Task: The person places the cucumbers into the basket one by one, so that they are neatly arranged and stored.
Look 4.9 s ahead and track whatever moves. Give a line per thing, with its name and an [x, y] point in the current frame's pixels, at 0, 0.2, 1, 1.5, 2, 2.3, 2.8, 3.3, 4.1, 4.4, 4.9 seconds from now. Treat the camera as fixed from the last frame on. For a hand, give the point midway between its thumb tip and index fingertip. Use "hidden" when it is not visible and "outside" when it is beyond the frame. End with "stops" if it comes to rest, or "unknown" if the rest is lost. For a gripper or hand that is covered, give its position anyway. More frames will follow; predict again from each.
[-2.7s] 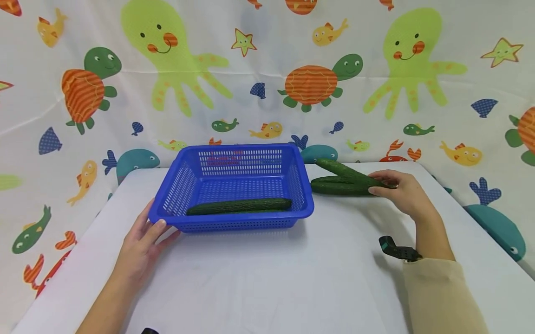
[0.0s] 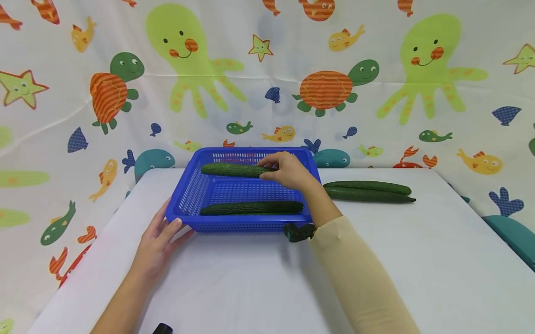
green cucumber: [240, 171] [241, 174] [244, 191] [247, 196] [247, 197] [248, 196] [247, 197] [247, 198] [252, 197] stops
right hand: [253, 172] [253, 176] [253, 190] [252, 195] [253, 197] [253, 197] [252, 202] [253, 204] [257, 191] [266, 187] [288, 186]

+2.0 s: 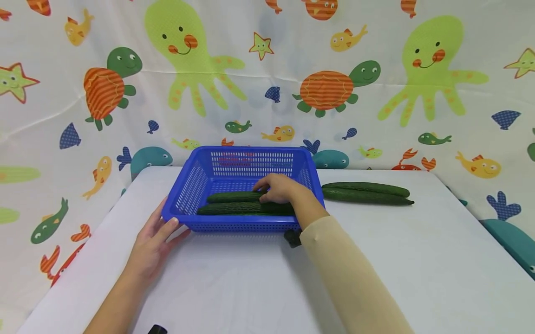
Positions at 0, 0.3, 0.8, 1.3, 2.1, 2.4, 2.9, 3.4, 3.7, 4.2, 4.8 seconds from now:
right hand: [251, 198] [252, 198] [251, 202] [251, 204] [256, 192] [265, 188] [288, 187] [310, 186] [322, 187] [346, 189] [364, 191]

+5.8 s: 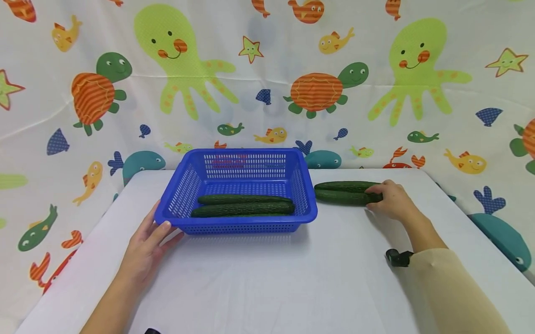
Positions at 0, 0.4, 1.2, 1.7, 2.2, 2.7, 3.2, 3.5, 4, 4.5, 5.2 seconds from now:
green cucumber: [354, 198] [353, 201] [353, 200] [349, 194] [352, 180] [342, 162] [297, 153] [278, 150] [254, 142] [237, 147] [238, 166]
right hand: [364, 201] [365, 204] [363, 204] [362, 199] [368, 187] [358, 170] [318, 158] [301, 155] [276, 146] [255, 151] [252, 167]

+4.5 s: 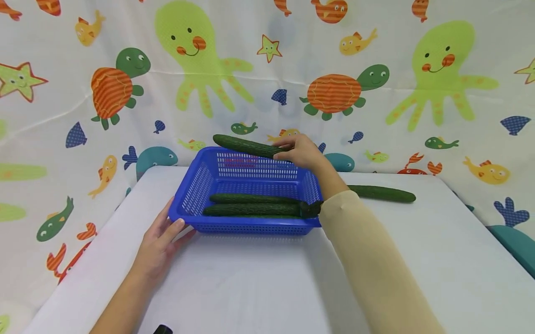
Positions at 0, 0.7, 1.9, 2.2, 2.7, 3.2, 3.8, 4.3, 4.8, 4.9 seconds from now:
green cucumber: [254, 148] [253, 167] [254, 187] [258, 189] stops
right hand: [270, 151] [265, 167] [265, 185] [267, 188] [275, 189] [274, 191] [270, 185] [267, 168] [290, 153] [300, 150]

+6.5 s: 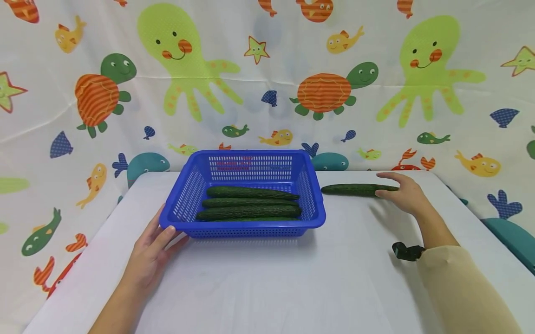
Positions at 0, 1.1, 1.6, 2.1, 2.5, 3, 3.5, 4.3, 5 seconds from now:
green cucumber: [362, 189] [362, 198] [362, 192] [366, 186] [366, 177] [350, 163] [316, 151] [266, 133] [238, 146]
right hand: [373, 184] [383, 202] [382, 202] [382, 195] [382, 187] [371, 172] [346, 158] [298, 139] [263, 150]

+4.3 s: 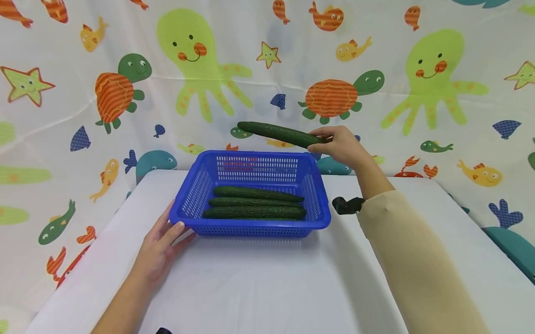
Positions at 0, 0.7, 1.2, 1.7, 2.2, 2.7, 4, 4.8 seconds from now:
green cucumber: [283, 134] [251, 146] [254, 159] [257, 171] [259, 180] stops
right hand: [305, 142] [271, 152] [272, 162] [270, 171] [270, 179] [275, 185] [269, 180] [269, 166]

